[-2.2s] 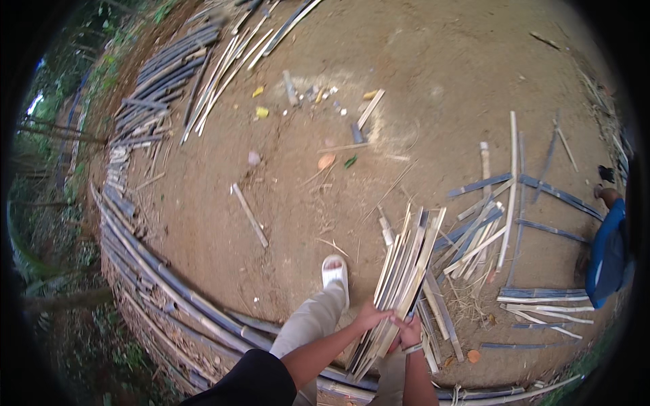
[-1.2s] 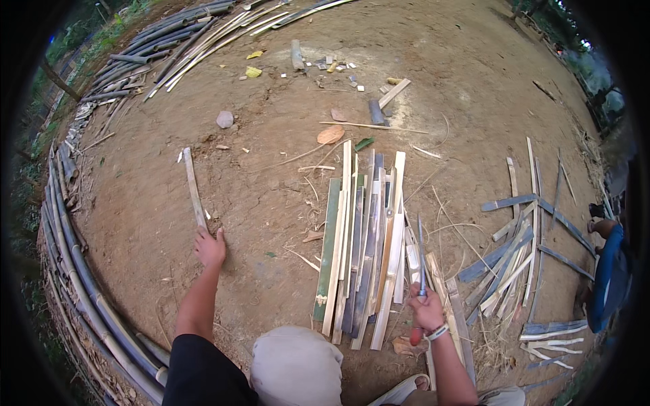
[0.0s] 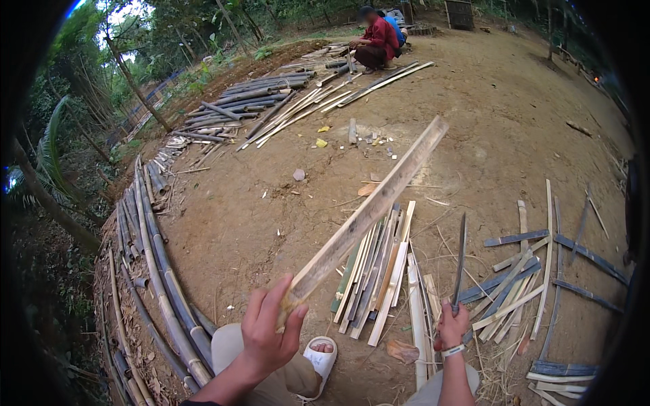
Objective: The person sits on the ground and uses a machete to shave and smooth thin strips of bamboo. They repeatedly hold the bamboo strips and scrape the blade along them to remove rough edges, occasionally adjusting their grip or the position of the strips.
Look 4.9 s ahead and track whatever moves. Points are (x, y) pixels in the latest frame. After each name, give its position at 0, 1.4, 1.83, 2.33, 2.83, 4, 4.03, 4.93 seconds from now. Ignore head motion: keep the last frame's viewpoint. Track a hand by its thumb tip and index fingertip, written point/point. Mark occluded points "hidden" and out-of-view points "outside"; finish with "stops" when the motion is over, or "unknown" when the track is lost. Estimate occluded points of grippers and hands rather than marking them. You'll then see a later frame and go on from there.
machete with reddish handle: (459, 274) (336, 321) (362, 319) (385, 323) (395, 329) (391, 345) stops
weathered tan bamboo strip: (364, 215) (351, 315) (361, 320) (362, 318) (356, 318) (353, 309) (354, 310) (326, 314)
bunch of long pale bamboo strips: (425, 320) (425, 320) (425, 320) (425, 320) (425, 320) (433, 336) (435, 337) (473, 295)
left hand: (300, 308)/(285, 277) (313, 311)/(325, 328) (311, 312)/(322, 325) (307, 311)/(319, 323) (309, 309)/(317, 323) (316, 320)/(311, 329) (317, 321)/(313, 330) (323, 327)/(323, 328)
right hand: (445, 301)/(445, 313) (349, 351)/(354, 360) (364, 345)/(365, 355) (377, 346)/(378, 356) (390, 349)/(391, 360) (413, 355)/(451, 333) (414, 356)/(450, 334) (443, 342)/(466, 326)

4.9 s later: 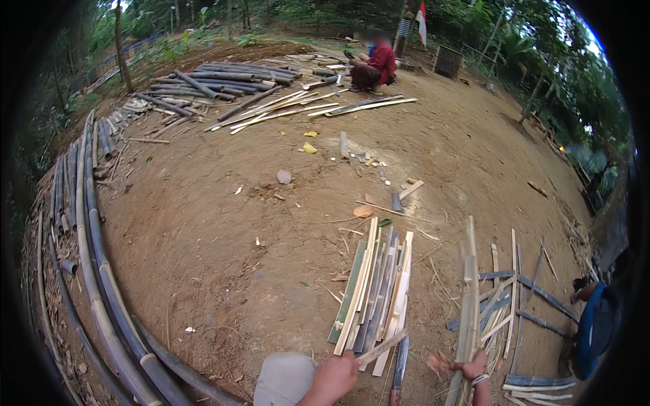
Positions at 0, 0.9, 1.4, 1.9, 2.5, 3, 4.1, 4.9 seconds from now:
machete with reddish handle: (400, 370) (400, 370) (400, 370) (400, 372) (463, 391) (421, 398) (434, 360) (435, 354)
weathered tan bamboo strip: (378, 350) (377, 355) (376, 358) (387, 367) (394, 374) (411, 381) (409, 379) (399, 375)
bunch of long pale bamboo strips: (468, 325) (214, 228) (181, 264) stops
left hand: (352, 363)/(348, 363) (372, 358)/(368, 350) (362, 361)/(359, 358) (365, 375)/(365, 380) (356, 386)/(370, 390) (378, 400)/(381, 405) (381, 399)/(385, 404) (369, 389)/(379, 396)
right hand: (451, 366)/(467, 351) (166, 234)/(153, 219) (447, 325)/(450, 320) (385, 395)/(401, 389) (448, 401)/outside outside (423, 381)/(422, 387) (427, 373)/(427, 381)

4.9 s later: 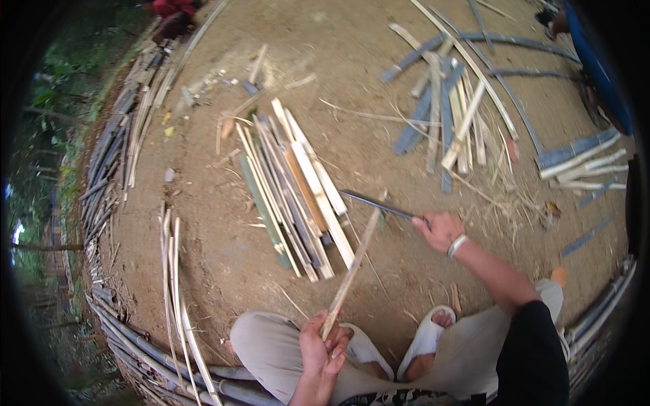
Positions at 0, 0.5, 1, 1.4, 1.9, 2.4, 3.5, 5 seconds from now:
machete with reddish handle: (391, 210) (402, 199) (417, 200) (401, 216) (392, 228) (382, 241) (355, 248) (364, 276)
weathered tan bamboo strip: (351, 272) (357, 259) (408, 235) (391, 256) (354, 287) (343, 298) (336, 278) (356, 277)
left hand: (321, 314)/(340, 314) (334, 301)/(339, 299) (421, 324)/(416, 311) (346, 279)/(325, 241) (322, 259)/(322, 247) (332, 298)/(329, 300) (308, 312)/(312, 318) (336, 311)/(344, 315)
right hand: (414, 229)/(428, 233) (426, 213)/(439, 216) (415, 252)/(422, 246) (405, 291)/(414, 276) (410, 267)/(418, 257) (408, 274)/(417, 276) (391, 261)/(402, 265) (393, 302)/(403, 297)

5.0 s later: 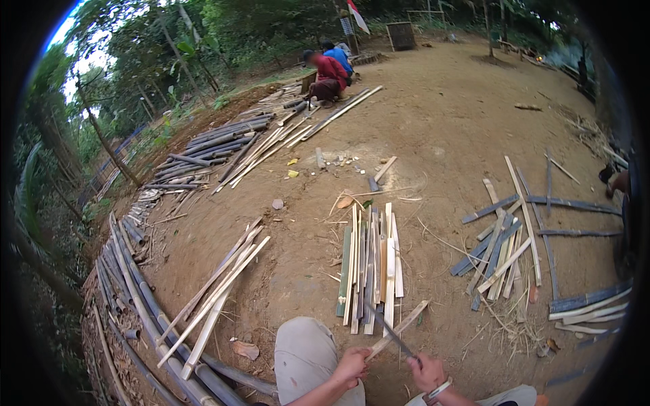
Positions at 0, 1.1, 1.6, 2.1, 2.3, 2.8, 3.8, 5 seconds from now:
machete with reddish handle: (396, 339) (424, 320) (433, 322) (472, 299) (469, 313) (442, 332) (409, 342) (406, 326)
weathered tan bamboo strip: (396, 331) (385, 326) (384, 324) (406, 296) (430, 283) (444, 286) (422, 326) (424, 316)
left hand: (369, 349)/(373, 355) (356, 344)/(360, 345) (353, 343)/(359, 346) (369, 353)/(374, 357) (374, 360)/(379, 361) (382, 364)/(388, 364) (399, 352)/(397, 361) (396, 337)/(394, 343)
right hand: (410, 359)/(417, 363) (443, 331)/(450, 337) (443, 334)/(449, 341) (474, 329)/(470, 341) (472, 332)/(472, 344) (450, 347)/(456, 356) (427, 359)/(436, 363) (431, 337)/(435, 345)

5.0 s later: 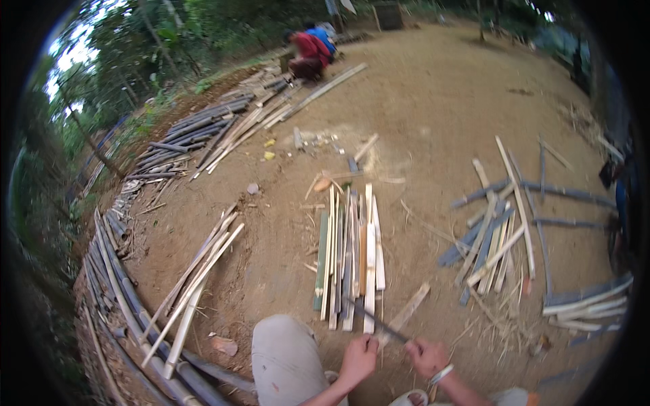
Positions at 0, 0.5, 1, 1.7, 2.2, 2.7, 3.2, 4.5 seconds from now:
machete with reddish handle: (384, 327) (399, 321) (418, 300) (353, 351) (372, 332) (415, 299) (416, 301) (453, 298)
weathered tan bamboo strip: (402, 317) (391, 322) (388, 317) (382, 320) (377, 323) (375, 319) (374, 318) (388, 320)
left hand: (370, 340)/(370, 347) (356, 342)/(361, 350) (352, 336)/(354, 340) (344, 343)/(354, 348) (337, 353)/(344, 356) (332, 349)/(338, 351) (317, 337)/(345, 352) (350, 351)/(366, 359)
right hand: (410, 339)/(416, 346) (423, 329)/(429, 339) (433, 314)/(437, 326) (386, 372)/(399, 373) (398, 345)/(410, 349) (434, 310)/(443, 321) (432, 314)/(439, 325) (450, 316)/(451, 326)

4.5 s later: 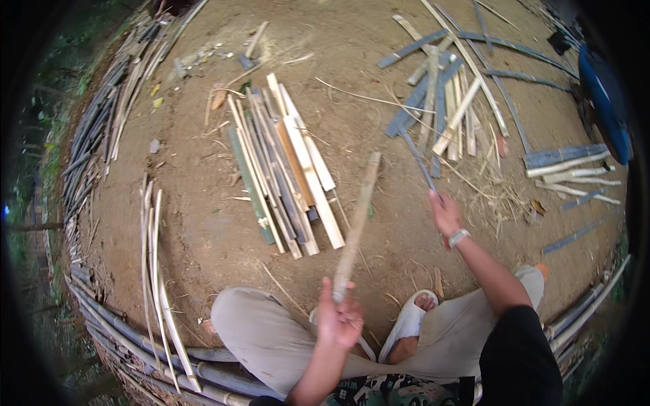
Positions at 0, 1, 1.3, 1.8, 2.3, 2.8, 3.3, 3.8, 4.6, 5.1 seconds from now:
machete with reddish handle: (425, 173) (466, 186) (502, 120) (447, 182) (385, 231) (331, 270) (341, 251) (356, 222) (377, 211) (345, 253)
weathered tan bamboo strip: (356, 225) (446, 215) (477, 134) (468, 110) stops
yellow-brown bamboo strip: (296, 164) (296, 164) (297, 154) (288, 148) (378, 252) (363, 243) (368, 244) (370, 236) (370, 227) (368, 225)
left hand: (328, 281)/(351, 285) (308, 196)/(294, 193) (309, 194)/(299, 190) (302, 182)/(287, 184) (341, 287)/(351, 300) (327, 282)/(333, 297) (336, 285)/(342, 303) (333, 285)/(339, 303) (327, 282)/(334, 302) (326, 281)/(333, 299)
right hand: (428, 195)/(431, 205) (454, 232)/(461, 222) (488, 158)/(494, 154) (446, 219)/(452, 221) (419, 257)/(426, 257) (374, 288)/(390, 281) (378, 274)/(396, 271) (387, 250)/(403, 249) (399, 237)/(409, 236) (396, 249)/(410, 246)

